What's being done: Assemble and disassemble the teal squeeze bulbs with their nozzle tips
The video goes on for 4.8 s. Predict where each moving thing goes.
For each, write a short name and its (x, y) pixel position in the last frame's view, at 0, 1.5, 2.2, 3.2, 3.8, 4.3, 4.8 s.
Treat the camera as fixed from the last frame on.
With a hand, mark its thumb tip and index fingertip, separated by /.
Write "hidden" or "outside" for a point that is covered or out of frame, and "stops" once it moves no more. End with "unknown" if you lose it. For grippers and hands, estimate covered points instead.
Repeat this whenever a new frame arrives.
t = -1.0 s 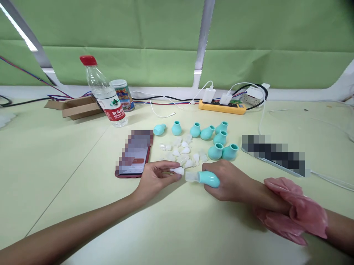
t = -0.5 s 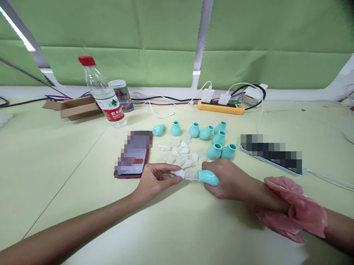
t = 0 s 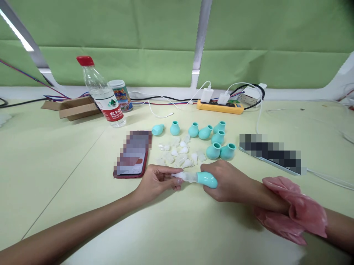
teal squeeze bulb: (207, 180) (210, 114) (201, 122) stops
white nozzle tip: (179, 175) (209, 91) (204, 109) stops
left hand: (182, 182)/(185, 171) (176, 180)/(186, 171) (174, 177)/(181, 175) (180, 171)/(183, 167) (183, 181)/(182, 181) (186, 183)/(192, 176) (190, 184)/(192, 172)
right hand: (210, 184)/(212, 183) (205, 104)/(205, 105) (212, 118)/(208, 107) (199, 174)/(197, 171) (197, 172)/(191, 168) (201, 170)/(197, 171) (200, 175)/(200, 171)

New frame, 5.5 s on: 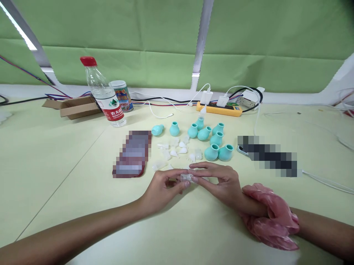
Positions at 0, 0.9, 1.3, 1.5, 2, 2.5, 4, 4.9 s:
teal squeeze bulb: (211, 152) (211, 152) (211, 152) (211, 152) (211, 152) (211, 154) (208, 183) (207, 188)
clear plastic tube: (186, 177) (184, 177) (184, 175) (185, 177) (185, 179) (183, 178) (187, 182) (192, 188)
left hand: (191, 183)/(194, 173) (189, 183)/(191, 172) (187, 186)/(187, 174) (188, 188)/(189, 172) (189, 188)/(188, 178) (188, 188)/(180, 181) (188, 193)/(195, 177) (186, 196)/(201, 184)
right hand: (194, 178)/(189, 173) (193, 183)/(185, 181) (192, 180)/(190, 171) (192, 180)/(192, 175) (191, 184)/(190, 177) (200, 174)/(200, 161) (203, 181)/(198, 180) (204, 191)/(198, 187)

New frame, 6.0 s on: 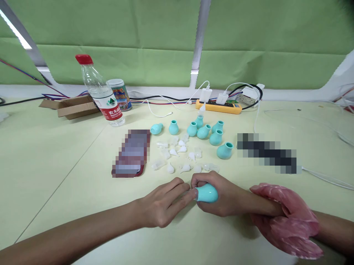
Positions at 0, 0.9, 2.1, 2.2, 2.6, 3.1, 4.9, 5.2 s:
teal squeeze bulb: (207, 194) (213, 178) (207, 181) (208, 182) (208, 184) (207, 184) (183, 111) (181, 122)
white nozzle tip: (171, 169) (175, 171) (179, 179) (180, 180) (182, 187) (182, 187) (184, 95) (183, 107)
clear plastic tube: (194, 194) (193, 177) (190, 180) (190, 181) (192, 187) (191, 186) (183, 102) (182, 113)
left hand: (184, 200)/(197, 194) (175, 176)/(178, 171) (182, 187)/(188, 173) (182, 188)/(188, 175) (182, 194)/(190, 183) (183, 195)/(192, 181) (180, 190)/(190, 178) (180, 187)/(190, 174)
right hand: (203, 204)/(202, 198) (204, 186)/(202, 181) (204, 186)/(200, 183) (204, 186)/(201, 184) (205, 191)/(201, 188) (204, 192)/(201, 189) (181, 103)/(183, 102) (181, 113)/(180, 109)

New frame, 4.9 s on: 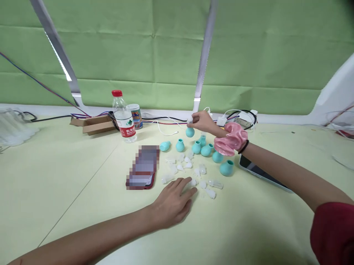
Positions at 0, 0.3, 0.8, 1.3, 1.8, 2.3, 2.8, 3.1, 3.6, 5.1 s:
teal squeeze bulb: (190, 132) (187, 140) stops
white nozzle tip: (190, 119) (189, 128) stops
clear plastic tube: (190, 124) (188, 133) stops
clear plastic tube: hidden hidden hidden hidden (205, 172) (207, 170) (196, 192) stops
left hand: (189, 202)/(197, 191) (189, 199)/(197, 187) (185, 189)/(191, 181) (186, 190)/(195, 189) (188, 193)/(191, 194) (187, 189)/(190, 188) (188, 187)/(189, 185) (191, 191)/(193, 187) (191, 189)/(195, 189) (192, 194)/(199, 190)
right hand: (188, 126)/(190, 125) (188, 133)/(187, 129) (198, 173)/(192, 167) (206, 194)/(199, 183) (206, 178)/(199, 169) (208, 173)/(204, 169) (205, 197)/(198, 195) (201, 202)/(196, 200) (200, 199)/(195, 194) (201, 199)/(197, 194)

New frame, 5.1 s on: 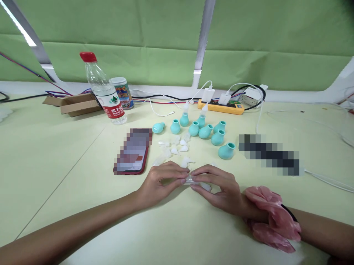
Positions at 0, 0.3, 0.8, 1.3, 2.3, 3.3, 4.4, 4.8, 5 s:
teal squeeze bulb: (226, 151) (226, 151) (226, 151) (226, 151) (226, 151) (224, 152) (202, 179) (202, 183) (204, 184)
clear plastic tube: (189, 180) (188, 180) (186, 177) (185, 178) (185, 182) (179, 169) (181, 175) (183, 179) (184, 181)
left hand: (185, 182)/(193, 178) (188, 183)/(189, 175) (188, 189)/(189, 173) (189, 188)/(190, 175) (190, 187)/(190, 181) (182, 171)/(184, 164) (187, 181)/(190, 174) (189, 186)/(192, 175) (189, 190)/(194, 177)
right hand: (195, 186)/(191, 182) (199, 188)/(194, 191) (196, 185)/(191, 181) (195, 186)/(191, 182) (194, 189)/(191, 186) (222, 155)/(225, 149) (197, 176)/(197, 176) (199, 182)/(198, 183) (200, 186)/(202, 189)

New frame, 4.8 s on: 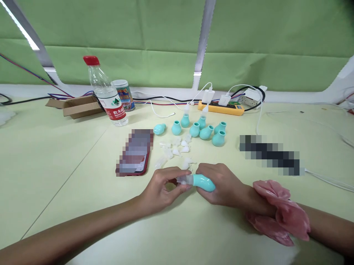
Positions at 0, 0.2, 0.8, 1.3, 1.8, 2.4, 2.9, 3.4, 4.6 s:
teal squeeze bulb: (204, 183) (206, 184) (207, 187) (208, 187) (168, 175) (174, 181) (172, 184) (174, 187) (174, 188)
white nozzle tip: (204, 172) (204, 172) (204, 172) (204, 172) (204, 172) (198, 170) (196, 174) (196, 176) (192, 176)
clear plastic tube: (185, 180) (187, 181) (189, 187) (186, 179) (179, 168) (186, 174) (185, 178) (186, 181) (185, 181)
left hand: (191, 186)/(194, 176) (191, 190)/(196, 177) (194, 194)/(201, 181) (196, 196)/(196, 177) (185, 176)/(185, 169) (187, 181)/(189, 173) (189, 186)/(193, 174) (186, 186)/(190, 174) (186, 187)/(188, 174)
right hand: (201, 182)/(200, 183) (202, 186)/(204, 189) (199, 197)/(206, 196) (196, 205)/(195, 190) (203, 180)/(198, 165) (200, 177)/(194, 169) (197, 181)/(191, 173) (196, 185)/(188, 177) (191, 181)/(188, 179)

